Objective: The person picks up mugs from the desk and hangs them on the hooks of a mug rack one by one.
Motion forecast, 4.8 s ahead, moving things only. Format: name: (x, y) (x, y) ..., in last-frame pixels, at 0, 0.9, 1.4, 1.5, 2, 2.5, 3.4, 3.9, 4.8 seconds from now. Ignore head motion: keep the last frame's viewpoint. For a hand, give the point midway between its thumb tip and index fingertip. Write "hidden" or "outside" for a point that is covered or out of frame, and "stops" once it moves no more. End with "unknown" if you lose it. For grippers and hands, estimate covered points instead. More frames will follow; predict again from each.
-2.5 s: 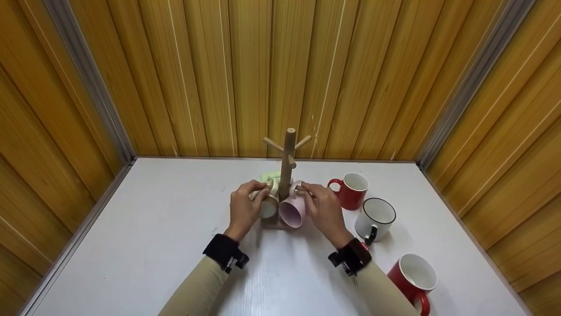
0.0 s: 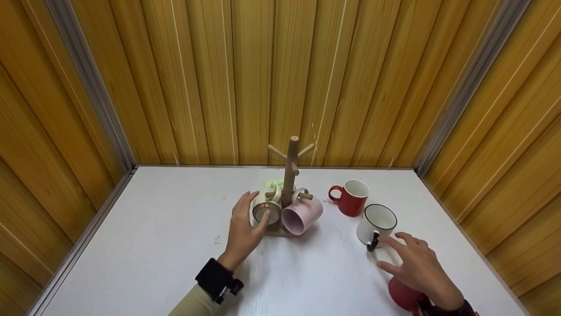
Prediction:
bright red mug: (406, 293) (406, 289) (406, 289) (406, 289) (402, 286) (384, 267) (336, 238) (315, 235) (305, 235)
left hand: (269, 205) (268, 209) (268, 210) (267, 211) (270, 213) (274, 214) (310, 243) (311, 243) (303, 237)
right hand: (383, 256) (398, 278) (398, 278) (398, 278) (397, 275) (383, 257) (344, 228) (326, 222) (316, 216)

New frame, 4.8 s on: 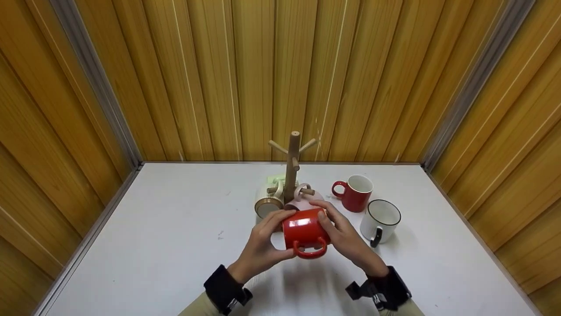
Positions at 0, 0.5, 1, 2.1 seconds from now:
bright red mug: (305, 230) (299, 218) (301, 215) (303, 199)
left hand: (304, 232) (297, 220) (296, 213) (295, 205)
right hand: (317, 211) (322, 210) (317, 212) (320, 192)

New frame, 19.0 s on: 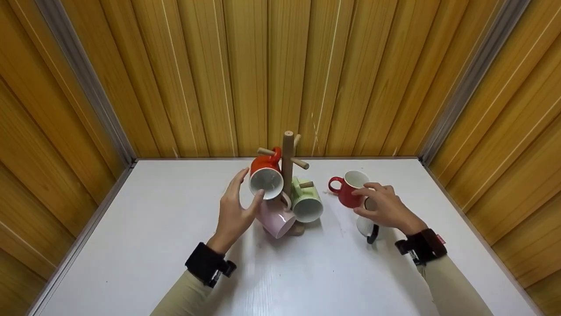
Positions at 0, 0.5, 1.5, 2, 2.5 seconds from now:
white mug with black rim and handle: (369, 223) (371, 220) (370, 219) (362, 212) (343, 205)
left hand: (260, 182) (260, 189) (261, 193) (258, 191) (264, 193)
right hand: (358, 206) (366, 211) (368, 212) (362, 205) (350, 194)

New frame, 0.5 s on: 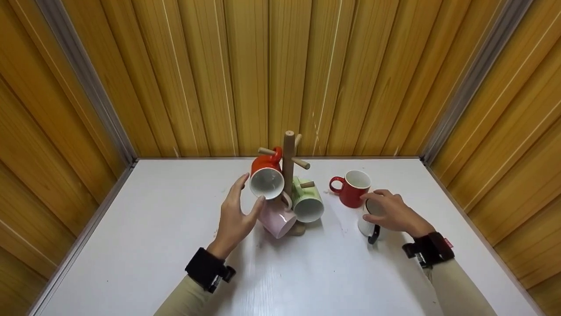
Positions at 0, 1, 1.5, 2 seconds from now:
white mug with black rim and handle: (372, 220) (371, 219) (363, 213) (344, 205)
right hand: (367, 211) (369, 212) (363, 205) (351, 194)

